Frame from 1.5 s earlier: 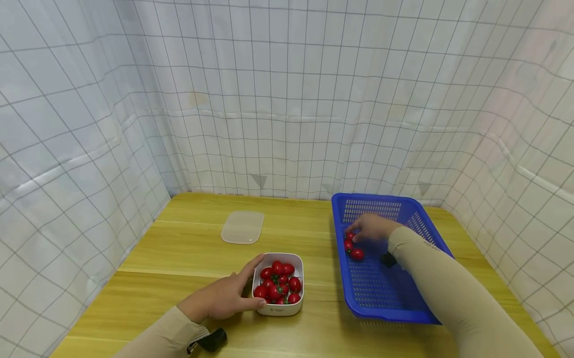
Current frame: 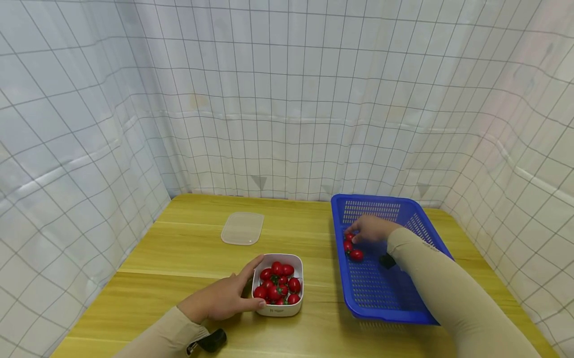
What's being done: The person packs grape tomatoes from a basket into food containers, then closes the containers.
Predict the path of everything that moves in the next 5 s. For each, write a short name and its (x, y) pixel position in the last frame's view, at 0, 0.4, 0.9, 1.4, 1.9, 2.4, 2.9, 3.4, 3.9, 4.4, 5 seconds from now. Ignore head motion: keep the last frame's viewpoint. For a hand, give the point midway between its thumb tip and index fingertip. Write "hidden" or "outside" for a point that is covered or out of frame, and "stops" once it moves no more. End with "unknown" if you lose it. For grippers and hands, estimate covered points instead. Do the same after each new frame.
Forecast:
red grape tomato: (349, 238) (349, 238) (349, 237) (350, 235) (354, 226) (332, 221) (289, 257) (277, 272) (274, 275) hidden hidden
right hand: (339, 239) (340, 239) (339, 239) (341, 236) (343, 225) (321, 223) (278, 260) (267, 273) (265, 275) (262, 277) (296, 240)

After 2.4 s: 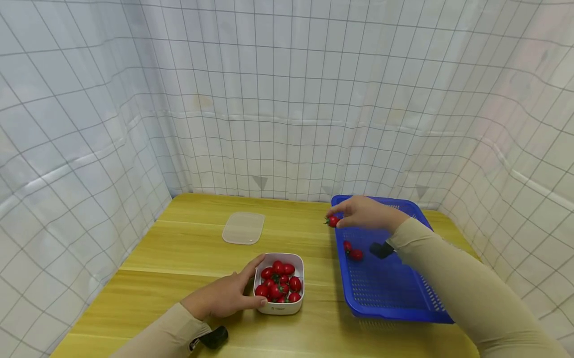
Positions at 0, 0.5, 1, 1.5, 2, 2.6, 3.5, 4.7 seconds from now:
red grape tomato: (333, 221) (291, 255) (279, 270) (276, 273) hidden hidden hidden hidden
right hand: (322, 222) (279, 258) (269, 271) (267, 273) (264, 275) (297, 239) (349, 252) (347, 259)

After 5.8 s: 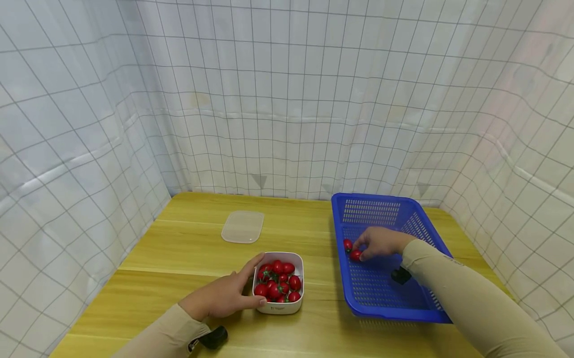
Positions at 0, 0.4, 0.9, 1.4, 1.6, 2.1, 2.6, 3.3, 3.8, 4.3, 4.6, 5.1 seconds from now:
red grape tomato: (356, 256) (360, 251) (352, 231) (298, 253) (285, 264) (276, 271) (272, 274) stops
right hand: (348, 258) (351, 254) (342, 234) (289, 256) (276, 265) (268, 271) (264, 273) (277, 252) (323, 226) (343, 229) (340, 235) (337, 239)

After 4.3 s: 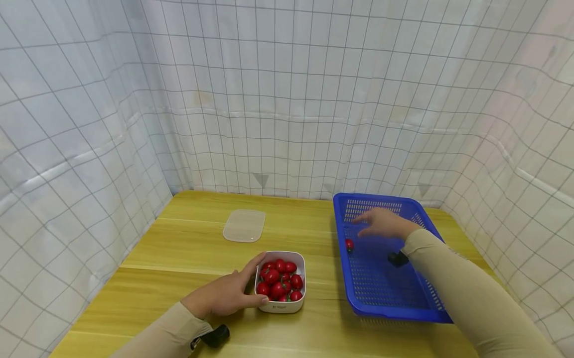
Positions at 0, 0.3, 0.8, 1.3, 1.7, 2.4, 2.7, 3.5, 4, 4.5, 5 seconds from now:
red grape tomato: (349, 244) (349, 244) (349, 244) (348, 243) (349, 243) (349, 243) (349, 243) (349, 242) (350, 242) (351, 238) (353, 232)
right hand: (345, 229) (342, 235) (338, 239) (338, 244) (338, 245) (338, 245) (338, 244) (339, 245) (339, 246) (341, 240) (343, 236)

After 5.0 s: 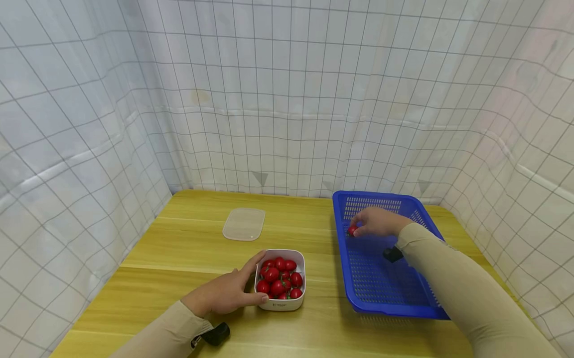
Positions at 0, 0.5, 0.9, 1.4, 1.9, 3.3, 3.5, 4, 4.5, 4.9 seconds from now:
red grape tomato: (352, 230) (353, 228) (354, 226) (354, 219) (339, 214) (278, 263) stops
right hand: (342, 234) (342, 231) (343, 228) (342, 223) (328, 220) (264, 275) (262, 275) (260, 275) (264, 266) (261, 250)

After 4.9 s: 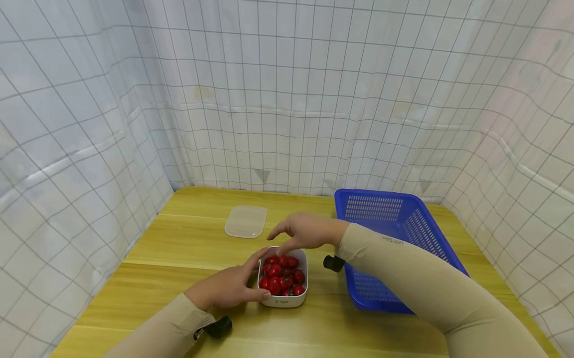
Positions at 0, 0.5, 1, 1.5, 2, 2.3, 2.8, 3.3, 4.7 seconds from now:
left hand: (261, 268) (246, 240) (214, 210) (220, 216) (220, 220) (221, 223) (224, 222) (229, 221) unknown
right hand: (263, 248) (255, 221) (240, 211) (243, 216) (244, 221) (244, 228) (249, 227) (252, 222) (250, 220)

